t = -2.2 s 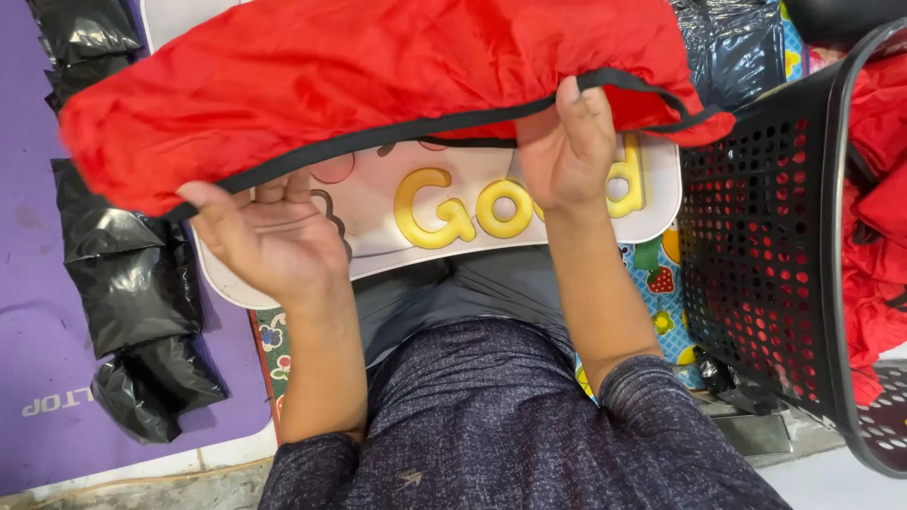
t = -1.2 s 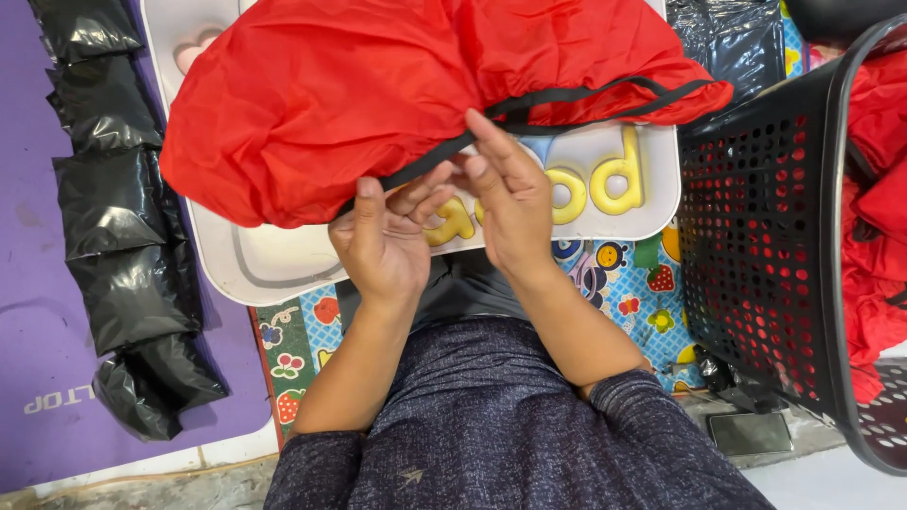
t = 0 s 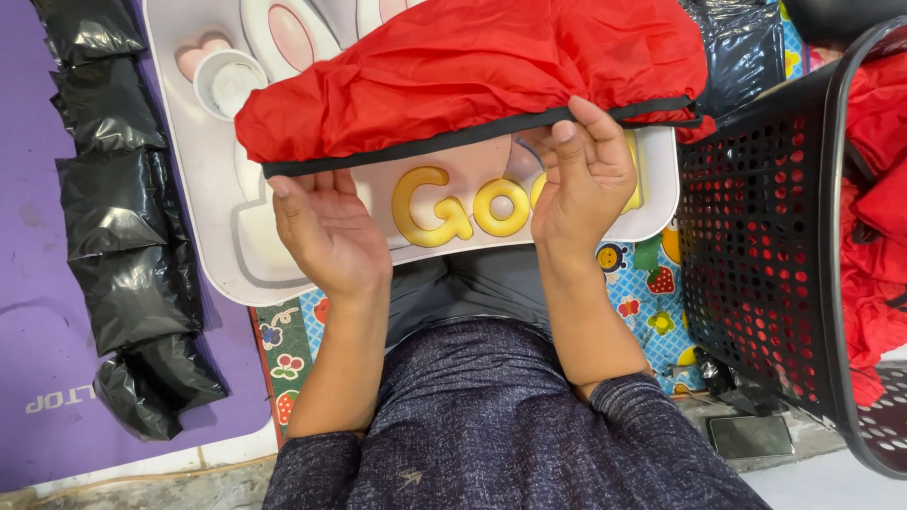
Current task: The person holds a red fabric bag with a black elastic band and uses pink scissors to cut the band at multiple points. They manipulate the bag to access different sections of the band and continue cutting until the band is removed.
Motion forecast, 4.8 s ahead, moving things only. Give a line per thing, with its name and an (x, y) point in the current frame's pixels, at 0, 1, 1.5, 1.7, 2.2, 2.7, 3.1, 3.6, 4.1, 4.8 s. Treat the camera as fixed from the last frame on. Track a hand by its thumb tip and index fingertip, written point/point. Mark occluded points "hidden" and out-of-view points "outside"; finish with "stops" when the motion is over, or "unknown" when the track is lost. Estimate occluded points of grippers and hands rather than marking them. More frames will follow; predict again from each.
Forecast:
red fabric bag with black elastic band: (475, 74) (488, 78) (432, 89) (450, 84) (460, 87) (455, 89) stops
left hand: (270, 180)/(286, 136) (386, 172)/(374, 134) (374, 163)/(342, 155) (374, 157)/(358, 155) (379, 155)/(357, 145) (393, 154)/(366, 142) (408, 172)/(381, 151) (388, 173)/(360, 156) (385, 173)/(374, 161) (378, 188)/(382, 149)
right hand: (564, 126)/(577, 105) (465, 174)/(475, 127) (539, 145)/(551, 121) (539, 145)/(549, 119) (526, 152)/(534, 126) (540, 161)/(529, 172) (503, 157)/(496, 160) (518, 157)/(511, 173) (507, 168)/(484, 210) (481, 140)/(483, 150)

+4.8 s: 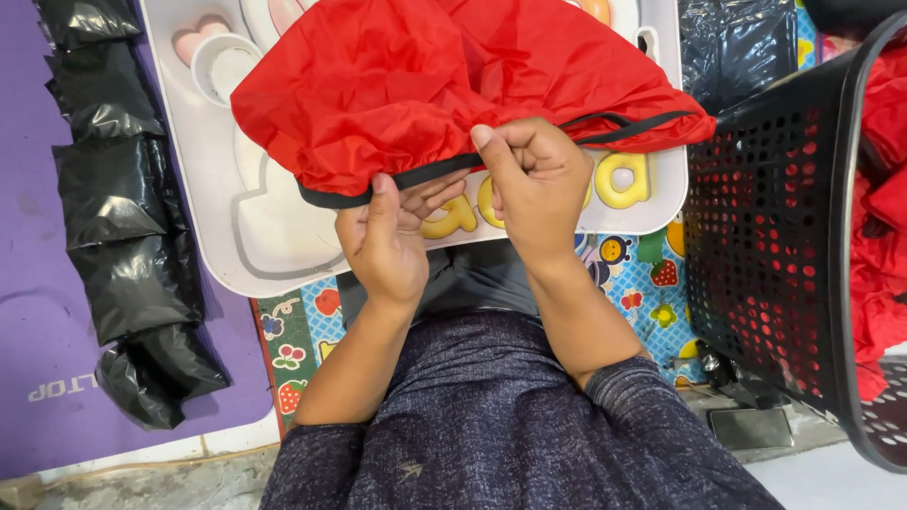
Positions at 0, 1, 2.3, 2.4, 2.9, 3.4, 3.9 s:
red fabric bag with black elastic band: (456, 85) (456, 85) (453, 87) (450, 86) (449, 97) (466, 111) (439, 131)
left hand: (377, 181)/(382, 141) (360, 168)/(397, 160) (362, 163)/(354, 158) (361, 164)/(350, 160) (378, 181)/(371, 194) (351, 148)/(368, 150) (343, 180)/(343, 172)
right hand: (484, 133)/(485, 143) (526, 134)/(524, 159) (525, 154)/(517, 174) (516, 167)/(511, 184) (507, 158)/(502, 148) (567, 125)/(551, 132) (577, 117)/(578, 121)

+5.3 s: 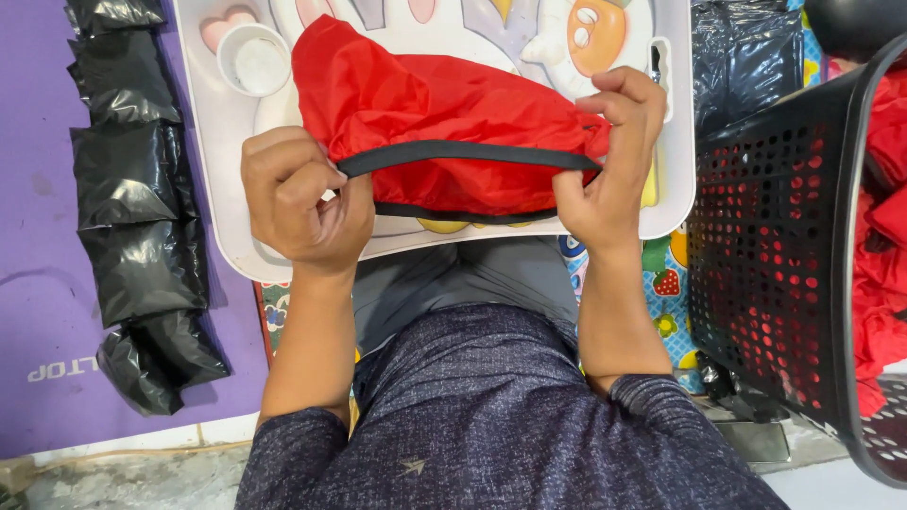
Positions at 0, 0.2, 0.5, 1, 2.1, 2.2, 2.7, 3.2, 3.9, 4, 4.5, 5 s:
red fabric bag with black elastic band: (446, 125) (446, 122) (469, 111) (500, 95) (498, 94) (497, 95) (495, 96) (485, 99) (486, 97) (487, 97) (482, 96) (478, 97)
left hand: (323, 133)/(341, 184) (359, 135)/(355, 175) (395, 145)/(414, 186) (440, 164)/(413, 130) (451, 159)/(420, 148) (448, 158)/(418, 144) (421, 147)/(402, 137) (410, 141)/(383, 140) (414, 135)/(399, 143) (414, 136)/(400, 142) (452, 151)/(407, 127) (457, 167)/(422, 131)
right hand: (577, 136)/(580, 108) (542, 169)/(563, 107) (475, 167)/(466, 165) (480, 155)/(478, 161) (489, 142)/(482, 146) (496, 139)/(490, 140) (489, 133)/(471, 139) (453, 167)/(456, 157) (469, 152)/(456, 135) (466, 152)/(455, 136) (466, 148)/(453, 138) (461, 144)/(463, 148)

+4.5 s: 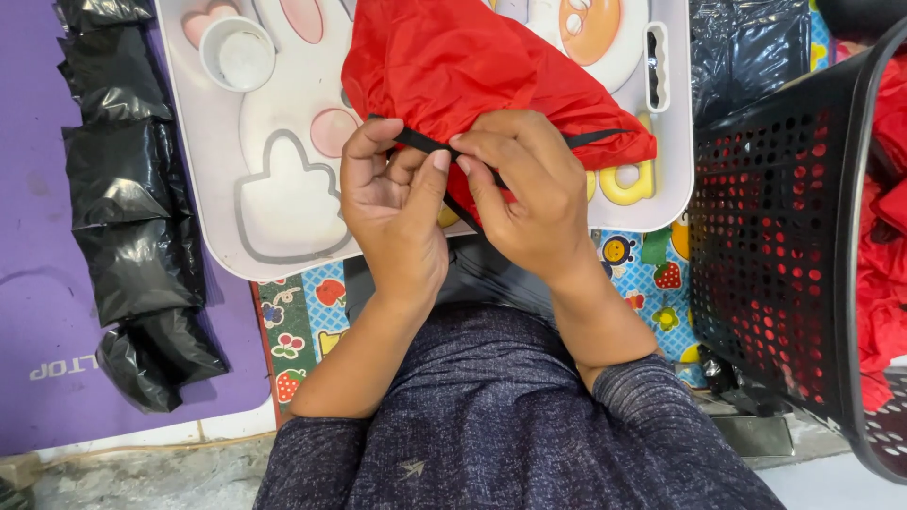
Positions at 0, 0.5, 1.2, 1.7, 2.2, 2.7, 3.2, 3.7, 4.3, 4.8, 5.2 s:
red fabric bag with black elastic band: (479, 92) (474, 93) (475, 96) (346, 80) (365, 84) (385, 89) (386, 94) (383, 89) (400, 94) (387, 83) (391, 95)
left hand: (449, 149)/(402, 125) (454, 165)/(418, 129) (430, 160)/(384, 115) (325, 130)/(255, 84) (407, 168)/(367, 135) (390, 159)/(341, 145) (432, 153)/(430, 135) (409, 147)/(416, 128) (429, 163)/(429, 142) (280, 145)/(304, 196) (358, 143)/(368, 149)
right hand: (463, 146)/(449, 136) (457, 143)/(459, 146) (466, 148)/(480, 134) (512, 142)/(512, 143) (502, 126)/(500, 107) (537, 118)/(528, 130) (528, 132)/(522, 154) (491, 146)/(501, 142) (513, 140)/(513, 192) (572, 56)/(567, 78) (522, 112)/(493, 110)

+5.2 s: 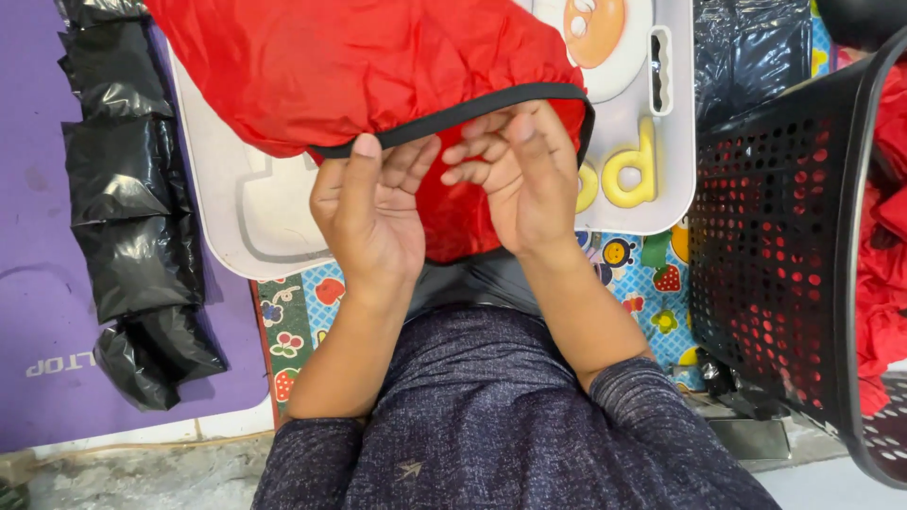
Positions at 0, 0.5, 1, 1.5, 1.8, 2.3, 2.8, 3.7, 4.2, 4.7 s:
red fabric bag with black elastic band: (397, 96) (413, 101) (407, 102) (401, 104) (386, 108) (380, 108) (381, 108) (379, 114) (376, 111) (390, 108)
left hand: (363, 144)/(373, 149) (355, 150)/(367, 158) (398, 140)/(373, 115) (421, 154)/(383, 115) (424, 159)/(380, 128) (422, 159)/(385, 133) (413, 161)/(369, 123) (425, 163)/(394, 137) (417, 163)/(374, 129) (353, 149)/(358, 129)
right hand: (526, 115)/(498, 112) (544, 124)/(535, 130) (514, 153)/(498, 170) (467, 144)/(471, 133) (469, 142)/(464, 131) (478, 142)/(481, 130) (461, 158)/(455, 143) (474, 145)/(459, 134) (497, 157)/(493, 141) (484, 126)/(483, 144)

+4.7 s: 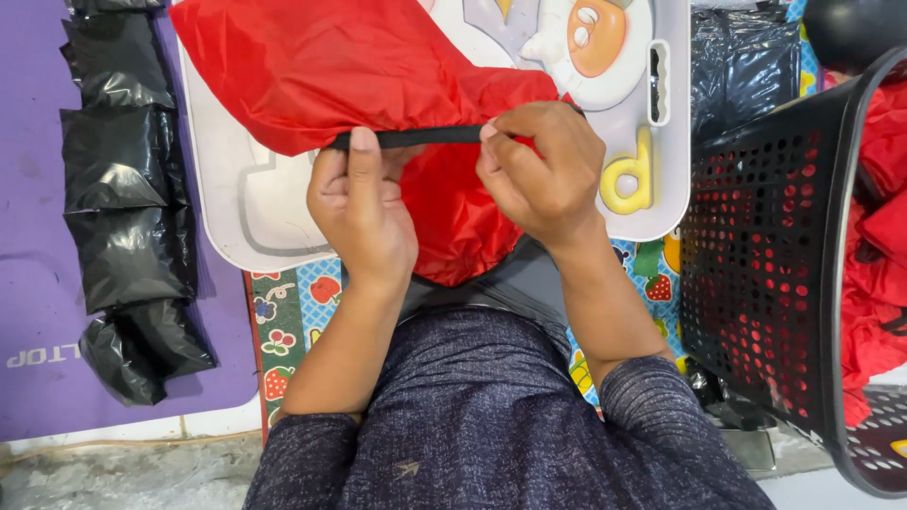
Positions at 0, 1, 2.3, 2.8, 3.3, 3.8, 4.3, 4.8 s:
red fabric bag with black elastic band: (397, 102) (393, 101) (487, 109) (480, 108) (501, 104) (468, 123) stops
left hand: (358, 143)/(363, 123) (287, 60)/(195, 44) (394, 175)/(383, 149) (341, 166)/(334, 153) (367, 168)/(327, 164) (473, 168)/(458, 159) (455, 167)/(454, 154) (458, 175)/(453, 158)
right hand: (490, 123)/(489, 141) (459, 212)/(474, 205) (488, 136)/(476, 143) (544, 126)/(528, 138) (528, 134)/(527, 140) (486, 157)/(485, 152) (494, 143)/(491, 149) (487, 152)/(482, 147)

